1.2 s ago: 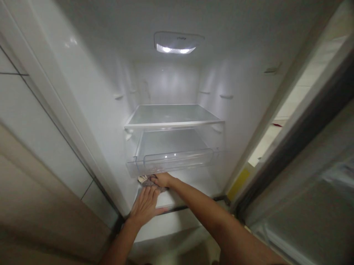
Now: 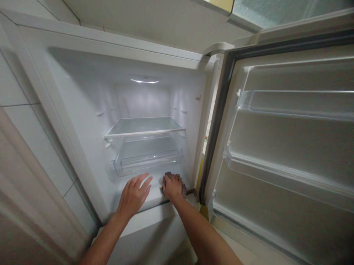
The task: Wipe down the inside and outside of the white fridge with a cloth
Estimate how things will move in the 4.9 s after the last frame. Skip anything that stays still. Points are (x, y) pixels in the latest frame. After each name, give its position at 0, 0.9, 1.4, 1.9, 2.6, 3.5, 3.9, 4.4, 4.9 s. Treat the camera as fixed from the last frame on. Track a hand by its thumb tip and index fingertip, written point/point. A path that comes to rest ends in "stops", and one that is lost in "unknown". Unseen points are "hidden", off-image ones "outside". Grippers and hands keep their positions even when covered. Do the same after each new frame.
grey and cream cloth: (173, 184) hidden hidden (174, 199) (148, 141) (157, 142) (125, 145) (152, 152) (123, 162)
clear plastic fridge drawer: (148, 155) (150, 211) (151, 207) (151, 187) (150, 180) stops
left hand: (146, 186)/(151, 177) (155, 249)/(144, 221) (154, 233)/(150, 217) (150, 191)/(153, 182) (147, 233)/(153, 208) (143, 213)/(153, 208) (144, 219)/(152, 208) (147, 226)/(153, 206) (145, 229)/(152, 206)
right hand: (164, 183)/(166, 178) (168, 219)/(167, 215) unknown

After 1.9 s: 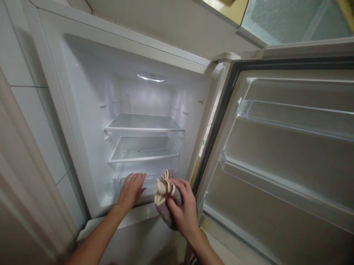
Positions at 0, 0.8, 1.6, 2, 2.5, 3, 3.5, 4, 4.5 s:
grey and cream cloth: (168, 197) (147, 138) (155, 140) (123, 140) (149, 149) (120, 156) (122, 143) (158, 139) (123, 141)
left hand: (143, 188)/(147, 179) (135, 230)/(144, 205) (133, 209)/(144, 205) (134, 216)/(143, 205) (136, 222)/(144, 203) (134, 226)/(144, 203) (133, 229)/(143, 204) (134, 216)/(144, 204) (134, 228)/(143, 205)
right hand: (170, 195)/(168, 180) (140, 138)/(147, 137) (148, 136)/(152, 137) (116, 142)/(121, 139) (146, 151)/(148, 146) (114, 158)/(118, 151) (116, 144)/(123, 140) (151, 136)/(156, 136) (116, 143)/(120, 140)

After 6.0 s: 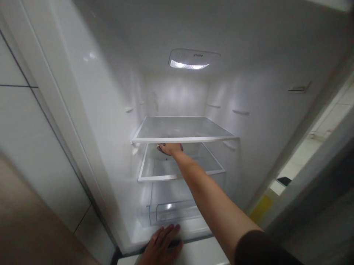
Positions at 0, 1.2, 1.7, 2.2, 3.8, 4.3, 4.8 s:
grey and cream cloth: (166, 149) (201, 144) (177, 147) (148, 151) (168, 133) (211, 149) (214, 179)
right hand: (158, 144)/(162, 145) (199, 138)/(201, 139) unknown

